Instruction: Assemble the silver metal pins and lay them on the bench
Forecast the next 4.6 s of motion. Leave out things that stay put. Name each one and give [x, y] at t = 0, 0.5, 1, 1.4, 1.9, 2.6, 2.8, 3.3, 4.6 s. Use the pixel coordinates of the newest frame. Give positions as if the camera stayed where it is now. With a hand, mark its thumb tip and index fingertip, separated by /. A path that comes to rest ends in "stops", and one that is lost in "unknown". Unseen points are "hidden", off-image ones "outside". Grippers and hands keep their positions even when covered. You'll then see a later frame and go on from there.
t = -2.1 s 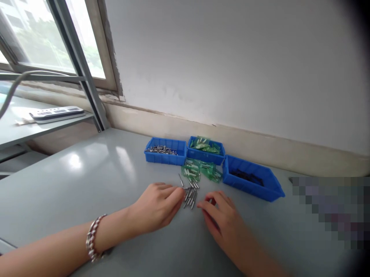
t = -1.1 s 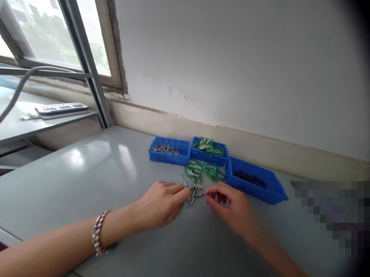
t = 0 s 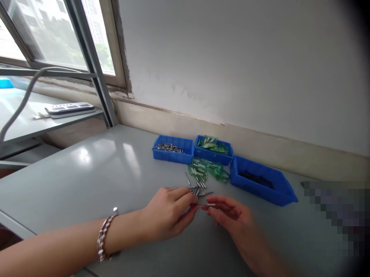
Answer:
silver metal pin: [208, 205] [209, 206] [208, 205] [208, 206] [208, 205] [206, 207] [207, 206] [207, 206] [155, 142]
left hand: [194, 208]/[198, 207] [195, 208]/[197, 208] [195, 207]/[197, 207] [195, 207]/[197, 207] [195, 207]/[197, 206] [196, 209]/[197, 205] [195, 206]/[198, 206] [195, 206]/[197, 206] [154, 141]/[153, 141]
right hand: [207, 206]/[206, 201] [209, 210]/[206, 205] [210, 208]/[207, 207] [211, 207]/[207, 207] [211, 209]/[207, 206] [211, 211]/[207, 211] [212, 211]/[207, 210] [211, 210]/[207, 204] [216, 208]/[211, 197]

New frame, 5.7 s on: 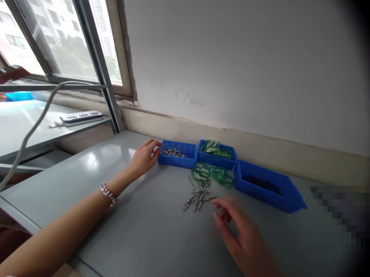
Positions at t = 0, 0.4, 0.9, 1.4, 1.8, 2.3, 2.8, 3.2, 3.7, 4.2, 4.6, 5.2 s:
silver metal pin: [209, 199] [208, 200] [209, 204] [215, 212] [213, 209] [214, 210] [217, 216] [218, 218] [215, 211] [204, 214] [202, 216] [202, 211]
left hand: [160, 148]/[162, 147] [159, 145]/[156, 148] [166, 153]/[165, 156] [169, 156]/[172, 157] [171, 157]/[171, 160] [171, 160]/[175, 162] [173, 164]/[177, 164] [176, 166]/[177, 168] [187, 191]/[185, 195] [198, 223]/[202, 213] [200, 222]/[203, 219] [199, 214]/[203, 213]
right hand: [217, 214]/[211, 205] [216, 215]/[205, 201] [215, 214]/[207, 202] [222, 207]/[215, 208] [219, 209]/[216, 211] [225, 209]/[221, 214] [227, 216]/[218, 212] [232, 221]/[215, 217] [226, 213]/[212, 210] [216, 216]/[208, 203] [214, 222]/[205, 205] [213, 221]/[203, 219]

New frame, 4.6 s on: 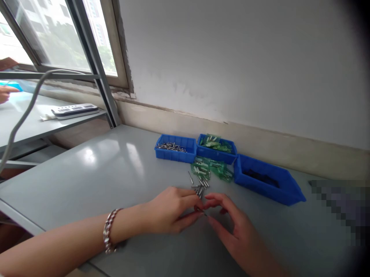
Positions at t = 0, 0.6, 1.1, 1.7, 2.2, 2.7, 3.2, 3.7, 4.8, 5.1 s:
silver metal pin: [202, 211] [202, 206] [203, 203] [203, 200] [208, 206] [208, 206] [204, 205] [197, 195] [157, 140] [159, 138]
left hand: [200, 217]/[203, 214] [199, 209]/[203, 208] [198, 203]/[202, 202] [197, 201]/[198, 199] [198, 205]/[199, 204] [198, 208]/[198, 207] [198, 207]/[198, 204] [194, 198]/[196, 196] [157, 140]/[157, 141] [157, 140]/[156, 138]
right hand: [214, 216]/[205, 199] [213, 215]/[203, 214] [214, 212]/[207, 213] [214, 212]/[209, 212] [214, 211]/[212, 213] [214, 211]/[211, 211] [213, 212]/[210, 212] [217, 206]/[213, 207] [222, 208]/[216, 208] [222, 207]/[217, 209]

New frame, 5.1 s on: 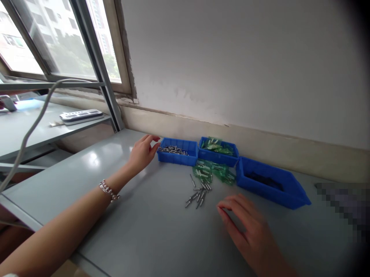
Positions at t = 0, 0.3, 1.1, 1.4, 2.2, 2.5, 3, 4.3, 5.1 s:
silver metal pin: hidden hidden [193, 197] [195, 199] [200, 203] [200, 203] [204, 207] [160, 142] hidden
left hand: [159, 143]/[159, 141] [158, 141]/[159, 140] [191, 205]/[194, 195] [188, 201]/[193, 197] [199, 208]/[201, 206] [199, 207]/[201, 205] [201, 208]/[206, 210] [159, 142]/[159, 141] [158, 142]/[156, 140]
right hand: [224, 209]/[219, 212] [224, 210]/[217, 211] [221, 209]/[216, 212] [220, 211]/[215, 214] [212, 220]/[207, 219] [214, 216]/[209, 218] [216, 214]/[210, 216] stops

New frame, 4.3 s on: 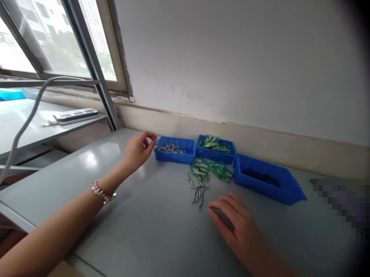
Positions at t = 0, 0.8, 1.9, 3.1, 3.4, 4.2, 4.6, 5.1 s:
silver metal pin: hidden hidden hidden [196, 194] [198, 198] [202, 199] [201, 199] [198, 201]
silver metal pin: [201, 204] [201, 204] [201, 204] [201, 204] [204, 209] [205, 234] stops
left hand: [156, 141]/[155, 140] [155, 140]/[153, 139] [185, 187]/[184, 190] [189, 197]/[194, 191] [186, 189]/[191, 186] [194, 198]/[198, 197] [198, 204]/[199, 198] [197, 202]/[198, 203]

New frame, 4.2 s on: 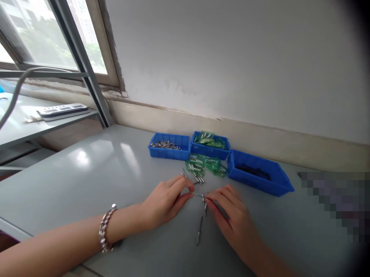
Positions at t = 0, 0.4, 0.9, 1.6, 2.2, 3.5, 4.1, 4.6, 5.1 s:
silver metal pin: [197, 195] [196, 194] [193, 196] [193, 197] [194, 197] [150, 139] hidden hidden hidden
left hand: [189, 194]/[193, 193] [193, 199]/[194, 194] [192, 198]/[193, 199] [193, 200]/[194, 199] [193, 200]/[194, 200] [149, 137]/[149, 138] [150, 137]/[149, 138] [144, 133]/[140, 136] [175, 182]/[180, 185]
right hand: [210, 202]/[204, 202] [211, 202]/[205, 202] [208, 204]/[205, 203] [210, 203]/[205, 204] [211, 203]/[204, 202] [208, 205]/[204, 196] [209, 204]/[204, 198] [208, 206]/[204, 200] [204, 230]/[196, 234]

